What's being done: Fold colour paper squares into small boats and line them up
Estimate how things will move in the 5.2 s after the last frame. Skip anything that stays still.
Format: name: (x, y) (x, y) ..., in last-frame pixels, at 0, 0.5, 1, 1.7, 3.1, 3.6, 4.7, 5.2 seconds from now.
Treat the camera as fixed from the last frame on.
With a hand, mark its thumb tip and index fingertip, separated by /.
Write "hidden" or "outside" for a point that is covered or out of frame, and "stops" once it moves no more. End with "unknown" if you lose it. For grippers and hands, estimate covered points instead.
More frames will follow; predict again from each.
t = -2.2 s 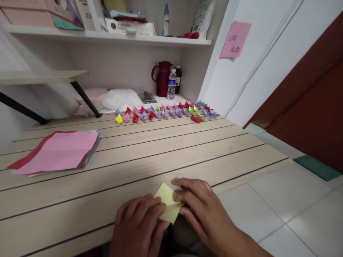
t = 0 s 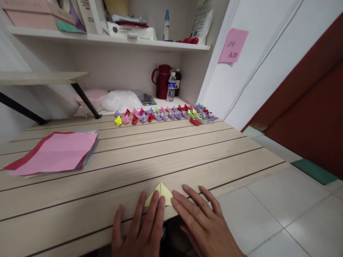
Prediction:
pale yellow folded paper: (161, 196) (160, 213) (148, 169) (149, 131) (154, 133) stops
left hand: (152, 224)/(165, 201) (151, 230)/(160, 215) (148, 175)/(146, 178) (151, 132)/(149, 137) (149, 129)/(152, 137) (153, 129)/(154, 132) (154, 134)/(156, 132) (155, 135)/(157, 131)
right hand: (186, 219)/(170, 204) (183, 218)/(169, 215) (157, 161)/(147, 160) (150, 129)/(153, 135) (156, 127)/(157, 134) (157, 127)/(158, 134) (156, 129)/(155, 134) (157, 127)/(159, 134)

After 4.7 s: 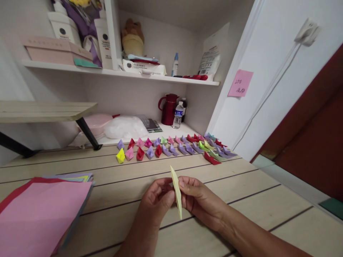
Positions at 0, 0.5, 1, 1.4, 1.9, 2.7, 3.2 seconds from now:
pale yellow folded paper: (177, 191) (177, 189) (176, 187) (175, 188) (172, 189) (161, 195) (161, 191)
left hand: (174, 192)/(172, 181) (177, 196)/(175, 181) (175, 192)/(176, 181) (174, 188)/(176, 183) (179, 192)/(176, 190) (160, 192)/(158, 197) (163, 194)/(159, 197)
right hand: (177, 184)/(173, 189) (179, 183)/(179, 190) (179, 182)/(177, 188) (177, 182)/(177, 188) (175, 183)/(177, 190) (178, 195)/(183, 203) (166, 199)/(165, 188)

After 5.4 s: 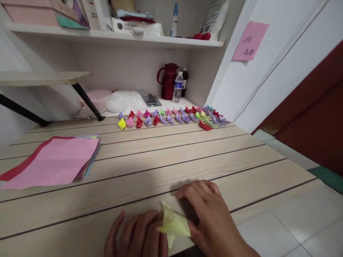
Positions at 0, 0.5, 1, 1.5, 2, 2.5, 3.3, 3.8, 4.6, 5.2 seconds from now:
pale yellow folded paper: (173, 224) (177, 212) (187, 216) (188, 217) (177, 212) (169, 220) (178, 224) (184, 227) stops
right hand: (189, 216)/(177, 204) (182, 204)/(182, 210) (177, 218)/(185, 216) (177, 218)/(183, 218) (181, 204)/(185, 213) (181, 207)/(182, 217) (188, 221)/(175, 219) (196, 231)/(182, 213) (196, 226)/(189, 226) (186, 214)/(191, 216)

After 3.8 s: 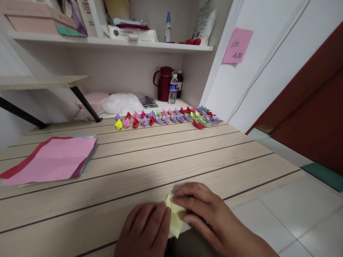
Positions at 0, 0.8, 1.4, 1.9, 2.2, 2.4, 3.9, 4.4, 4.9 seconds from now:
pale yellow folded paper: (175, 215) (174, 216) (173, 216) (172, 215) (172, 216) (172, 216) (189, 213) (161, 214) (164, 222)
left hand: (162, 227)/(171, 213) (164, 214)/(167, 211) (161, 207)/(161, 210) (160, 207)/(159, 203) (156, 221)/(168, 203) (153, 227)/(169, 205) unknown
right hand: (185, 217)/(173, 202) (185, 214)/(179, 213) (177, 204)/(182, 206) (182, 199)/(180, 196) (180, 200)/(180, 200) (182, 201)/(177, 200) (186, 225)/(184, 226) (203, 228)/(190, 220) (178, 236)/(166, 213)

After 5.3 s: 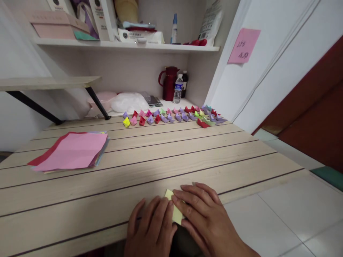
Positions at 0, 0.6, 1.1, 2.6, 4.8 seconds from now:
pale yellow folded paper: (174, 207) (172, 207) (169, 202) (168, 201) (170, 219)
left hand: (169, 219)/(173, 206) (164, 221)/(170, 212) (162, 212)/(162, 214) (159, 229)/(169, 203) (150, 239)/(162, 218)
right hand: (184, 218)/(171, 199) (182, 210)/(176, 207) (176, 200)/(178, 204) (172, 197)/(178, 200) (184, 223)/(173, 222)

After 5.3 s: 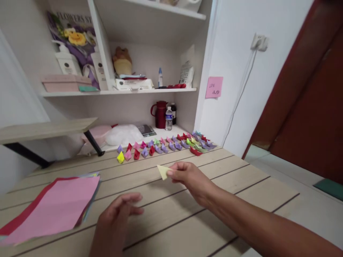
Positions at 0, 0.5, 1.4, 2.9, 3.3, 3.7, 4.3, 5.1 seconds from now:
pale yellow folded paper: (163, 171) (154, 165) (155, 172) (157, 174) (157, 175) (154, 172) (157, 177) (157, 177)
left hand: (132, 193)/(133, 192) (154, 171)/(155, 170) (154, 173)/(155, 181) (151, 173)/(151, 179) (156, 174)/(154, 178) (152, 172)/(154, 179) (156, 176)/(159, 181) (155, 174)/(156, 181)
right hand: (166, 175)/(172, 177) (155, 166)/(158, 170) (158, 164)/(160, 176) (155, 171)/(162, 176) (155, 171)/(161, 175) (159, 166)/(155, 165) (159, 177)/(151, 171) (159, 177)/(151, 171)

